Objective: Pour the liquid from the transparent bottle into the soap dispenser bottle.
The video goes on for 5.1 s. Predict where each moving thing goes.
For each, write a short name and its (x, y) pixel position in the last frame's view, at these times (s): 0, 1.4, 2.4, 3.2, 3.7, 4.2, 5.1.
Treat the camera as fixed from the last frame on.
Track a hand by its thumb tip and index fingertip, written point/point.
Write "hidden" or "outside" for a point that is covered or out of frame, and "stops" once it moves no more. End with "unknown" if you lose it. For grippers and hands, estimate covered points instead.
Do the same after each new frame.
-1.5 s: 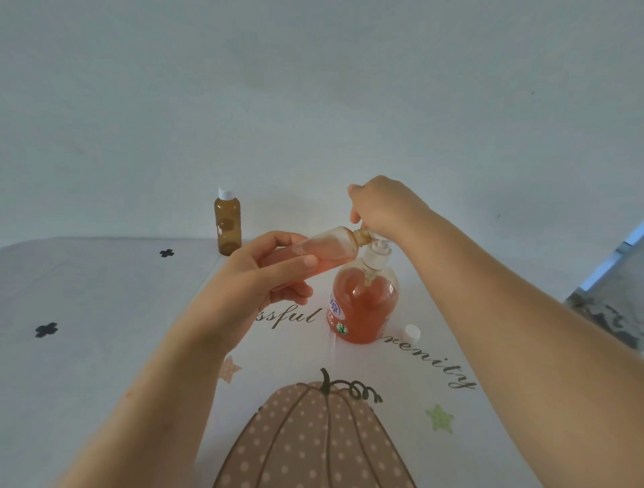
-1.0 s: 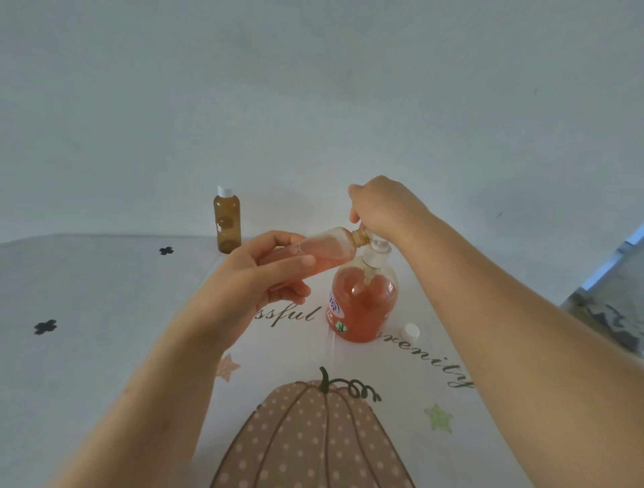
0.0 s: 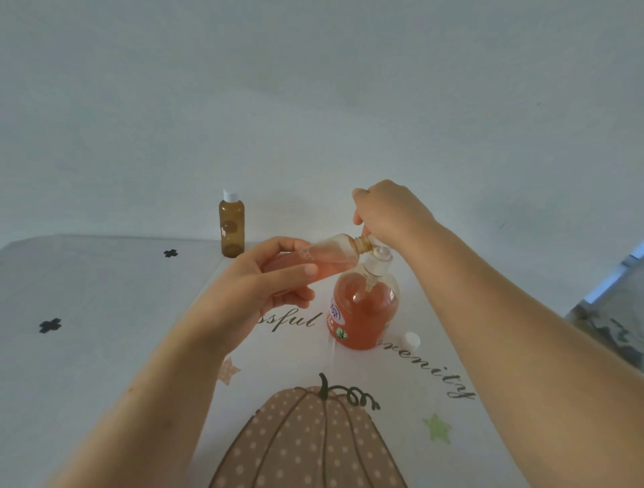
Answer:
right hand: (365, 196)/(357, 222) (364, 207)/(352, 225) (360, 206)/(354, 228) (353, 185)/(356, 220) (356, 196)/(354, 227) (354, 191)/(356, 220) (350, 192)/(354, 221)

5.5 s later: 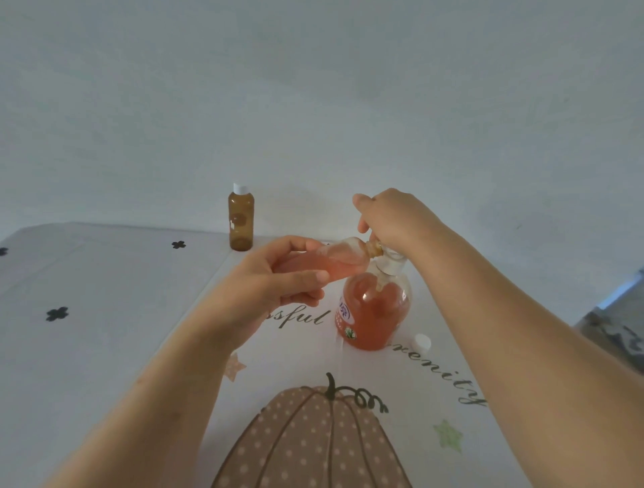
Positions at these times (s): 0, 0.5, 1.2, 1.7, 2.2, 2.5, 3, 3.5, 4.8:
right hand: (364, 196)/(363, 227) (365, 188)/(367, 217) (362, 201)/(363, 224) (361, 190)/(365, 217) (364, 190)/(367, 215) (366, 186)/(369, 215) (360, 198)/(363, 229) (362, 187)/(365, 218) (366, 182)/(370, 215)

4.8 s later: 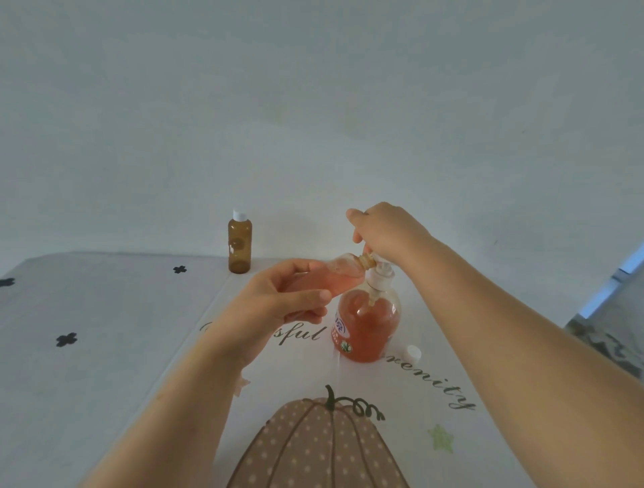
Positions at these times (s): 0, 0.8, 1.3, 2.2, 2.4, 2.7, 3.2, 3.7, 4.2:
left hand: (329, 302)/(330, 275) (331, 311)/(329, 277) (336, 317)/(334, 283) (340, 310)/(335, 274) stops

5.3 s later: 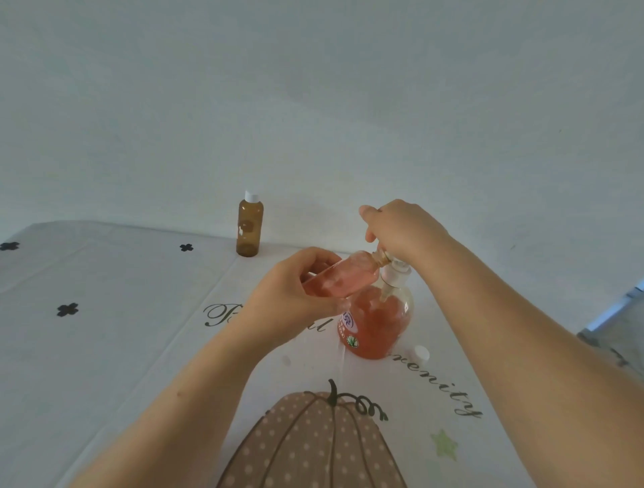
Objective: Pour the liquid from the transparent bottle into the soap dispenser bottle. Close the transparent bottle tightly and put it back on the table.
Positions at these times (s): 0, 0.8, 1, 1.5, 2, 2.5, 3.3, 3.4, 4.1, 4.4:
small transparent bottle: (341, 277) (344, 280) (343, 282) (351, 286) (371, 347) (363, 359) (366, 362) (366, 363) (350, 355) (355, 356)
white cap of the transparent bottle: (421, 354) (421, 354) (421, 354) (421, 354) (424, 350) (428, 346) (406, 331) (410, 342) (393, 333) (399, 329)
left hand: (349, 305)/(346, 270) (350, 307)/(347, 273) (351, 308)/(347, 276) (352, 315)/(353, 276) (374, 374)/(364, 330) (366, 388)/(358, 337) (371, 383)/(373, 339) (371, 387)/(368, 337) (354, 379)/(358, 331) (360, 378)/(364, 331)
right hand: (370, 206)/(373, 237) (377, 202)/(371, 226) (386, 197)/(373, 220) (441, 224)/(428, 228) (426, 348)/(424, 326) (420, 342)/(419, 333) (396, 331)/(396, 331) (388, 319)/(408, 352) (388, 322)/(389, 334) (393, 302)/(390, 331)

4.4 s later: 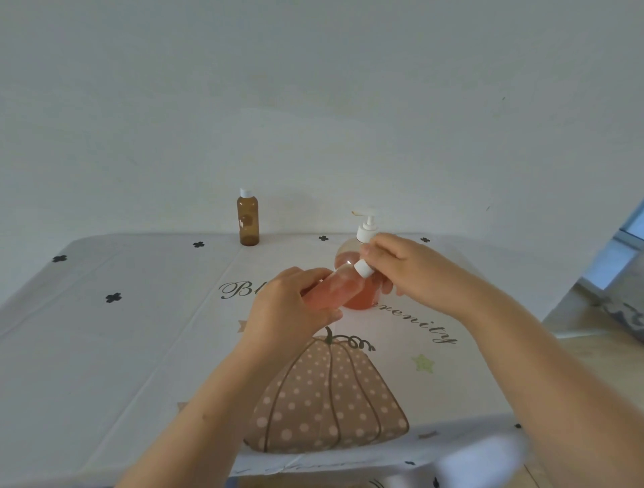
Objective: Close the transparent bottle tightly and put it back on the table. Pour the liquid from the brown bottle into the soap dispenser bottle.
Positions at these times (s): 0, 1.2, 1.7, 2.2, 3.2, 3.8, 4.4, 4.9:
small transparent bottle: (332, 290) (287, 261) (286, 224) (284, 220) stops
small brown bottle: (249, 220) (249, 220) (249, 220) (249, 220) (251, 223) (269, 237) (314, 274) (317, 286)
white cap of the transparent bottle: (364, 268) (302, 232) (288, 194) stops
white cap of the brown bottle: (247, 192) (247, 192) (247, 192) (247, 192) (250, 195) (286, 221) (339, 262) (384, 258)
left hand: (342, 312)/(341, 276) (301, 278)/(286, 253) (278, 248)/(281, 223) (272, 246)/(286, 225) (256, 215)/(248, 203) (283, 246)/(273, 228) (326, 288)/(321, 263) (342, 283)/(335, 266)
right hand: (357, 248)/(360, 272) (276, 244)/(296, 238) (284, 209)/(287, 196) (285, 204)/(286, 193) (287, 191)/(290, 174) (282, 196)/(295, 234) (335, 256)/(334, 256) (382, 264)/(373, 254)

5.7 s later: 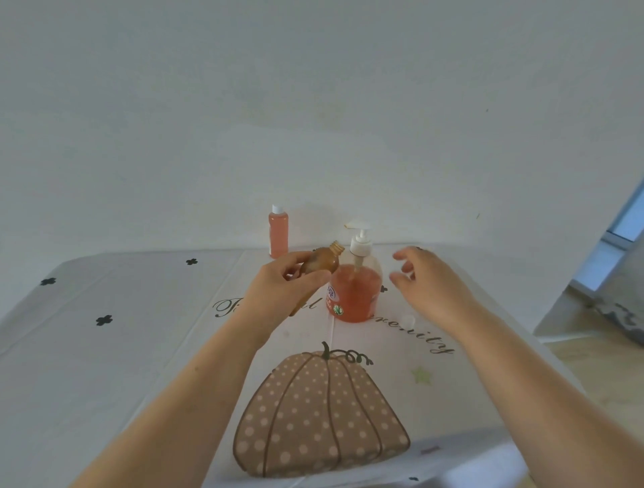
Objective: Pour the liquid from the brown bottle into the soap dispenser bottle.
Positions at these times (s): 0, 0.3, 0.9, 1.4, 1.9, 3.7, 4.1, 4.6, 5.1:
small brown bottle: (315, 272) (317, 256) (319, 245) (319, 246) (309, 245) (310, 252) (313, 245) stops
left hand: (328, 271)/(324, 251) (331, 258)/(327, 242) (333, 248)/(324, 233) (322, 267)/(319, 238) (313, 259)/(314, 243) (314, 269)/(312, 243) (318, 265)/(315, 236) stops
right hand: (392, 272)/(394, 254) (366, 209)/(358, 200) (359, 214)/(353, 220) (346, 191)/(342, 201) (348, 212)/(346, 216) (354, 238)/(349, 230) (350, 201)/(349, 213) (349, 236)/(345, 229) (350, 213)/(345, 219)

